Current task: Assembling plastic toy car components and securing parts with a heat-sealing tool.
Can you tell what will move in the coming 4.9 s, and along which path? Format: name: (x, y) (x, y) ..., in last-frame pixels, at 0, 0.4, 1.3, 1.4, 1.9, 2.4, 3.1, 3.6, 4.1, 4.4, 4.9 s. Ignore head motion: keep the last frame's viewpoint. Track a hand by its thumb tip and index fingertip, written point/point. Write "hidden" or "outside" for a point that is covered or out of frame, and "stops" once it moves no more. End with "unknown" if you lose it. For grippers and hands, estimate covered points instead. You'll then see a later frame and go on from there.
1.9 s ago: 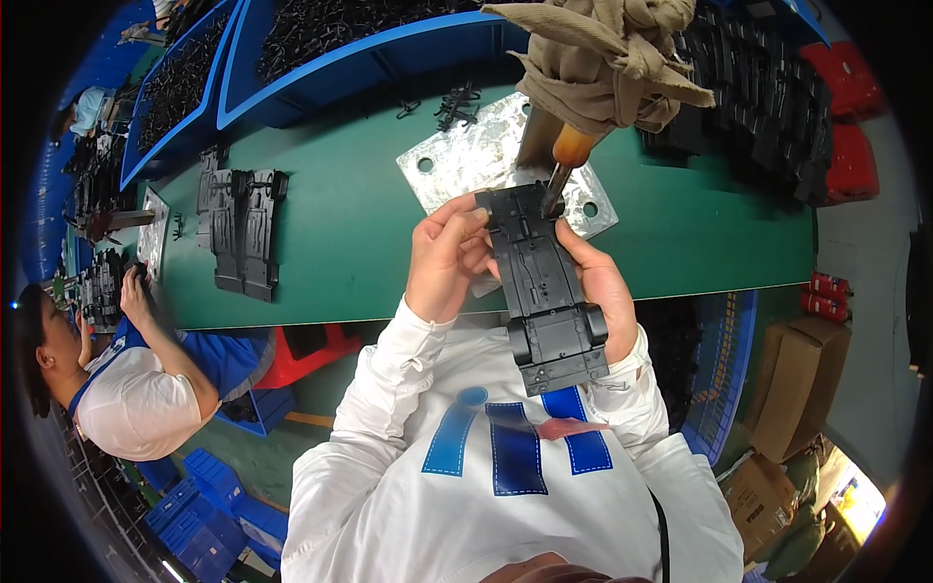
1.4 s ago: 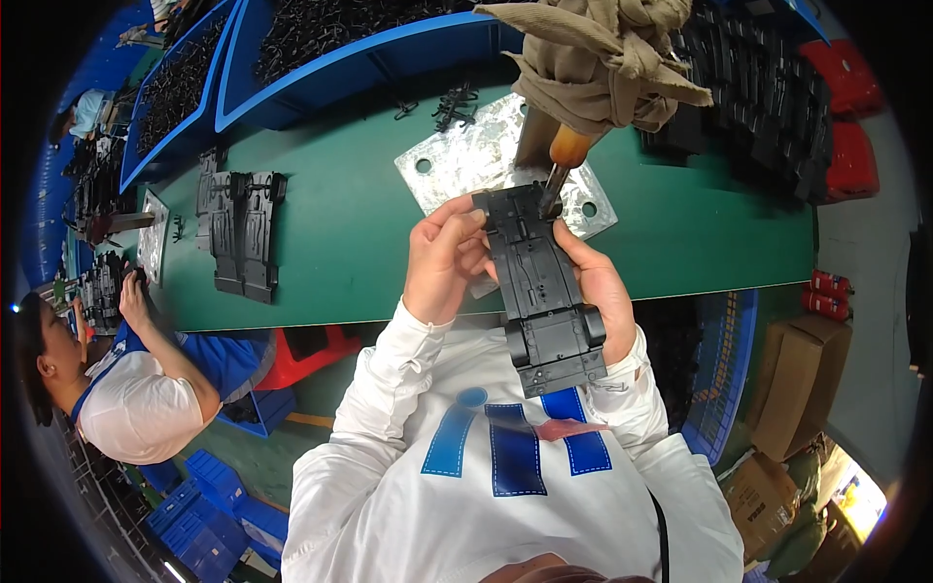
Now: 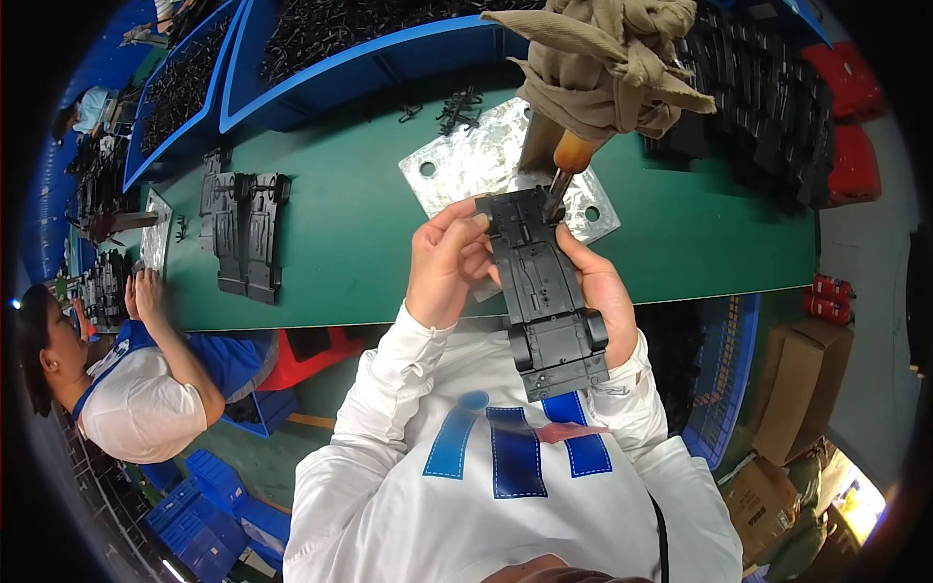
black plastic toy car chassis: (542, 291) (543, 291) (544, 292) (544, 293) (539, 334) (516, 457) (484, 537) (451, 344) (436, 317) (412, 330) (439, 308)
left hand: (479, 216)/(488, 204) (479, 216)/(490, 203) (480, 215)/(491, 204) (483, 218)/(494, 207) (485, 288)/(487, 248) (458, 479)/(421, 418) (425, 557)/(382, 532) (383, 352)/(366, 265) (361, 287)/(372, 234) (363, 333)/(364, 274) (431, 312)/(420, 240)

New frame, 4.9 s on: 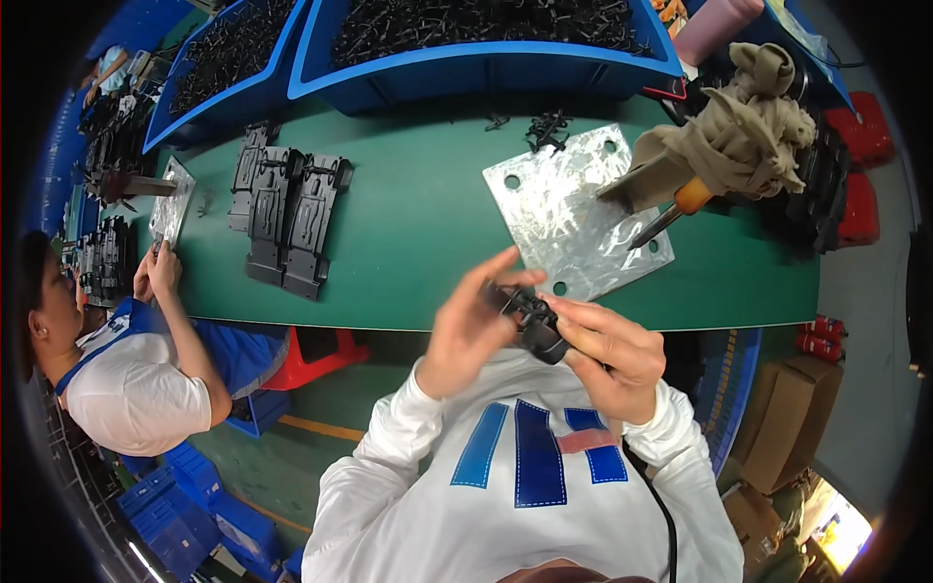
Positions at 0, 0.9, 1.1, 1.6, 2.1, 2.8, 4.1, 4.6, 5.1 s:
black plastic toy car chassis: (531, 321) (494, 330) (482, 307) (219, 159) (247, 169) stops
black plastic toy car chassis: hidden hidden hidden hidden hidden (742, 114) (566, 327) (539, 312) (540, 313)
left hand: (521, 324)/(514, 251) (554, 377)/(554, 332) (535, 363)/(524, 318) (235, 195)/(209, 210) (236, 182)/(218, 188) (538, 145)/(521, 124) (494, 314)/(496, 289) (495, 315)/(504, 298) (502, 320)/(524, 305)
right hand: (565, 351)/(555, 322) (541, 374)/(538, 340) (532, 343)/(529, 316) (573, 343)/(565, 326) (794, 195)/(812, 183) (735, 108)/(765, 97) (556, 340)/(569, 260) (536, 326)/(558, 245) (536, 332)/(558, 252)

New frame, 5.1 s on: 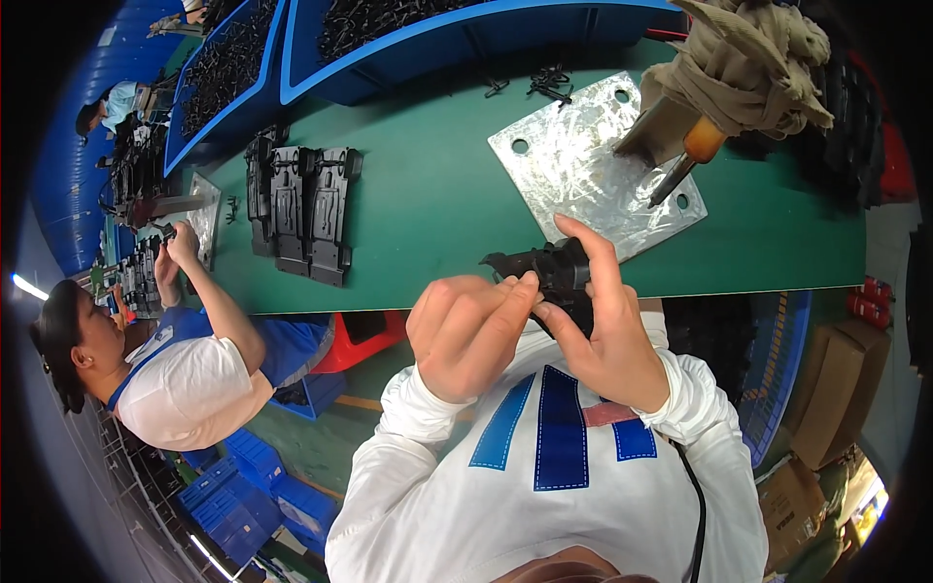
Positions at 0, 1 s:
black plastic toy car chassis: (551, 284) (584, 303)
left hand: (514, 293)/(530, 276) (546, 305)/(576, 290)
right hand: (550, 304)/(565, 217) (581, 270)/(589, 260)

